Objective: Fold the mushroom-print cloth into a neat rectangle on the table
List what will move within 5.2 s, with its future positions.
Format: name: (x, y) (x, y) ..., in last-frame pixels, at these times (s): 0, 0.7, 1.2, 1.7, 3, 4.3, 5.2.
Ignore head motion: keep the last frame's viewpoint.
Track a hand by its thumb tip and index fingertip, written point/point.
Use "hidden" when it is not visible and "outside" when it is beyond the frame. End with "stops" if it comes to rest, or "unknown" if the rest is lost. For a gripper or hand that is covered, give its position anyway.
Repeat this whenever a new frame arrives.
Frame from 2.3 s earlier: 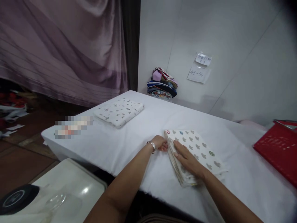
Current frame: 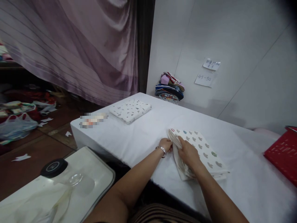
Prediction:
left hand: (173, 144)/(174, 144) (174, 143)/(176, 147) (176, 150)/(177, 152) unknown
right hand: (182, 149)/(179, 136) (180, 151)/(177, 139) (177, 153)/(174, 140) (180, 154)/(173, 141) (175, 147)/(174, 137) (174, 137)/(171, 128) (177, 136)/(172, 128)

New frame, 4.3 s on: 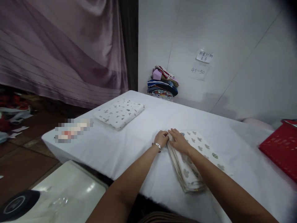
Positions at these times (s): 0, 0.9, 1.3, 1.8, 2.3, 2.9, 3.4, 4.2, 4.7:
left hand: (167, 137)/(169, 136) (165, 137)/(169, 135) (166, 134)/(168, 133) (165, 134)/(167, 131) (173, 133)/(174, 127) (182, 147)/(181, 138) (189, 156)/(187, 145) (175, 144)/(172, 136) unknown
right hand: (172, 141)/(168, 131) (175, 140)/(169, 130) (169, 141)/(167, 131) (168, 142)/(168, 132) (170, 149)/(169, 138) (209, 169)/(207, 154) (222, 158)/(218, 158) (215, 159)/(216, 162) (203, 136)/(200, 136)

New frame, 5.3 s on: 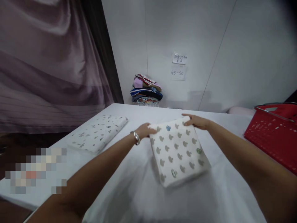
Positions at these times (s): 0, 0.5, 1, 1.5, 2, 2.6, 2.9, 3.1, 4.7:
mushroom-print cloth: (178, 151) (172, 127) (171, 156) (170, 158) stops
left hand: (157, 131)/(154, 125) (154, 146)/(161, 140) unknown
right hand: (185, 124)/(181, 114) (194, 146)/(188, 140) (200, 179)/(189, 167) (176, 160)/(174, 149) (181, 133)/(184, 131) (180, 134)/(182, 130) (180, 133)/(181, 129) (177, 136)/(178, 129) (197, 175)/(186, 169)

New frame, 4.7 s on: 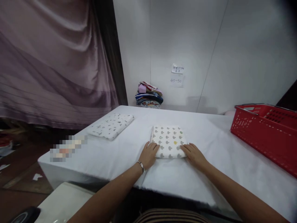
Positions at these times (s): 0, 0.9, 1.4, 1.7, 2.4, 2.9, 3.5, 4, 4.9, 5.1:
left hand: (154, 156)/(161, 147) (155, 122)/(153, 123) (153, 146)/(153, 140) (158, 154)/(160, 149) (160, 154)/(160, 154) (162, 154)/(162, 153) (163, 157)/(162, 155) (163, 154)/(161, 155) (164, 163)/(162, 159) (162, 162)/(163, 157)
right hand: (188, 153)/(179, 148) (181, 125)/(185, 122) (185, 145)/(186, 141) (188, 153)/(186, 147) (183, 153)/(179, 151) (177, 153)/(175, 153) (179, 157)/(176, 155) (182, 153)/(177, 153) (183, 162)/(177, 157) (183, 162)/(176, 156)

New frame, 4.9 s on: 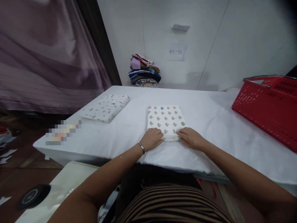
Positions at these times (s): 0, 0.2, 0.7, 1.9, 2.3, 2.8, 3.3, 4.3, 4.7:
mushroom-print cloth: (166, 122) (167, 122) (166, 122) (165, 123) (165, 125) (166, 124) (167, 121) (163, 116) (163, 115)
left hand: (163, 140)/(161, 138) (161, 140)/(162, 136) (160, 136)/(163, 135) (161, 129)/(157, 122) (160, 114)/(155, 109) (153, 114)/(150, 110) (152, 111)/(149, 113) (149, 126)/(146, 123) (148, 125)/(146, 124)
right hand: (182, 138)/(176, 135) (182, 139)/(175, 134) (181, 137)/(174, 135) (169, 126)/(171, 119) (167, 112)/(169, 108) (173, 114)/(174, 110) (176, 115)/(183, 108) (181, 122)/(184, 116) (181, 124)/(182, 119)

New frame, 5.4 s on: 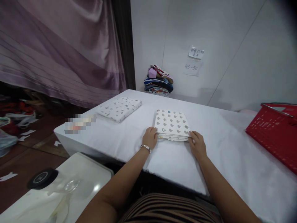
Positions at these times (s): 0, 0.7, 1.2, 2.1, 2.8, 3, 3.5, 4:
mushroom-print cloth: (172, 125) (172, 125) (172, 125) (170, 126) (172, 128) (171, 128) (172, 126) (179, 129)
left hand: (155, 134)/(157, 132) (163, 133)/(166, 133) (163, 137)/(165, 137) (172, 135)/(171, 129) (167, 120)/(165, 116) (166, 120)/(164, 116) (160, 118)/(156, 115) (169, 132)/(166, 130)
right hand: (191, 138)/(188, 133) (184, 137)/(180, 134) (184, 140)/(180, 137) (171, 123)/(172, 119) (174, 116)/(177, 113) (175, 118)/(177, 114) (183, 127)/(188, 123) (192, 123)/(194, 117)

